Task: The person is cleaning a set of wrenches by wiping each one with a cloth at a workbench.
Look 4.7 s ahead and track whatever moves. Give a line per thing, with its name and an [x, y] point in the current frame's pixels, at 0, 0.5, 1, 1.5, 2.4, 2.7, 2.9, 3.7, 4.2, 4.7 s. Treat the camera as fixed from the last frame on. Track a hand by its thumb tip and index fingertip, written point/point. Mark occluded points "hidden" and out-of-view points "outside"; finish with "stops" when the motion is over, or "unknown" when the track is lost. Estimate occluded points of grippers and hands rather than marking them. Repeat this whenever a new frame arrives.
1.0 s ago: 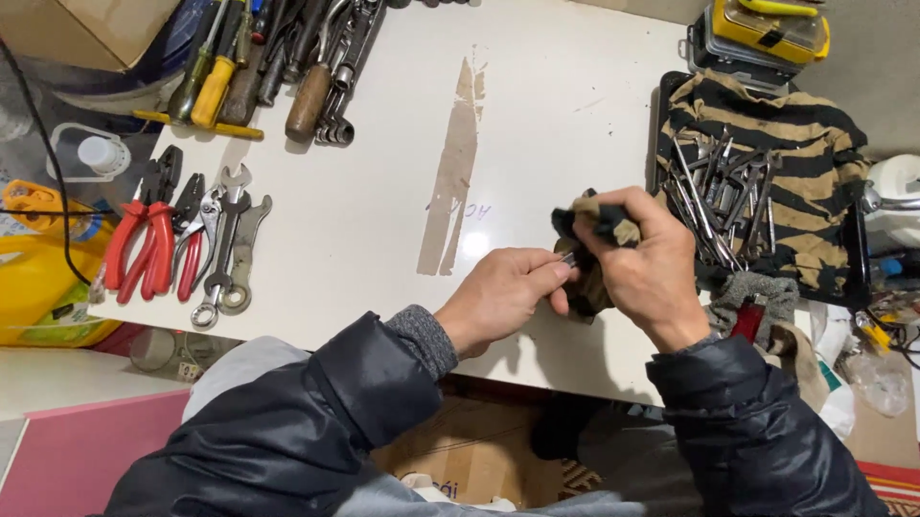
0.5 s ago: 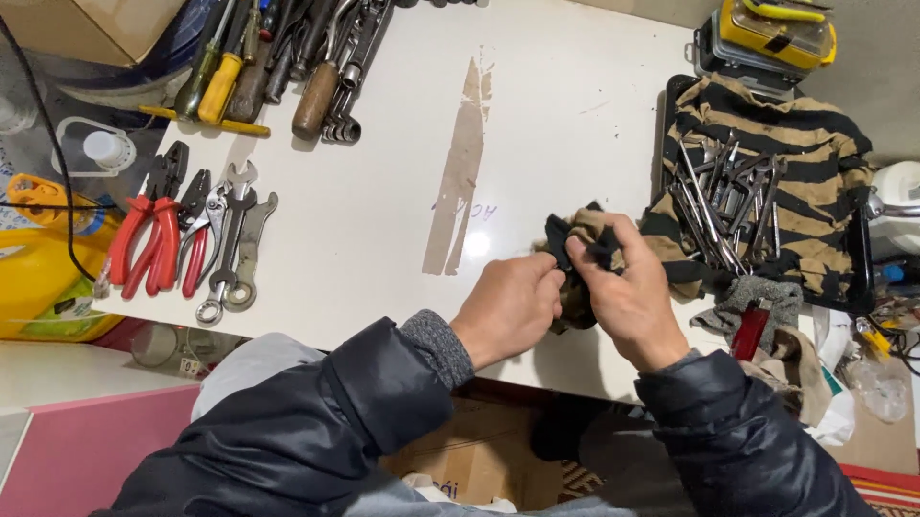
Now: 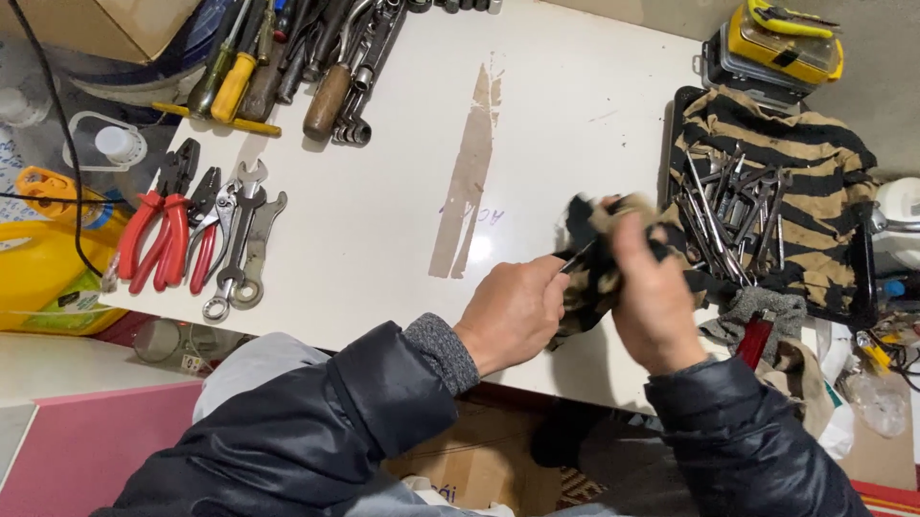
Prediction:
black and tan striped wiping rag: [598, 258] [618, 260] [610, 280] [606, 264] [615, 273] [625, 273] [628, 270] [602, 260] [621, 259] [610, 274]
left hand: [559, 275]/[562, 296] [556, 259]/[566, 276] [572, 275]/[575, 300] [560, 275]/[568, 297] [562, 267]/[571, 291] [568, 263]/[577, 292] [571, 257]/[577, 288] [550, 264]/[545, 296] [572, 271]/[566, 305] [563, 265]/[555, 300]
right hand: [619, 198]/[586, 199] [656, 213]/[638, 202] [607, 235]/[619, 232] [601, 260]/[615, 225] [605, 250]/[616, 226] [622, 250]/[623, 215] [628, 242]/[628, 208] [609, 257]/[600, 220] [636, 204]/[634, 213] [612, 230]/[612, 231]

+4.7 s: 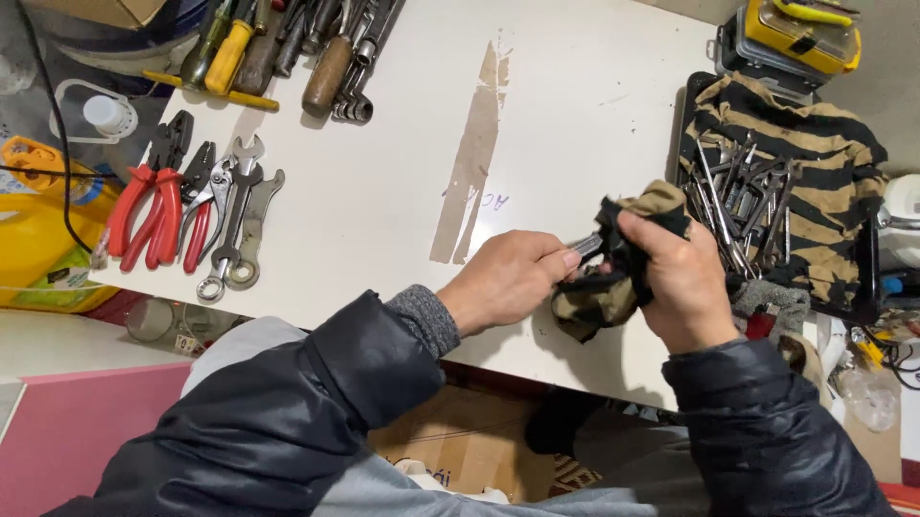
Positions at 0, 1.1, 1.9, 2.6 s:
silver open-end wrench: [585, 247] [568, 261] [591, 257] [582, 262]
black and tan striped wiping rag: [621, 263] [610, 273] [629, 255] [630, 290]
left hand: [574, 252]/[564, 287] [549, 257]/[548, 274] [573, 265]/[572, 293] [564, 259]/[547, 288]
right hand: [625, 218]/[625, 218] [600, 259]/[612, 233] [635, 239]/[641, 227] [678, 298]/[622, 269]

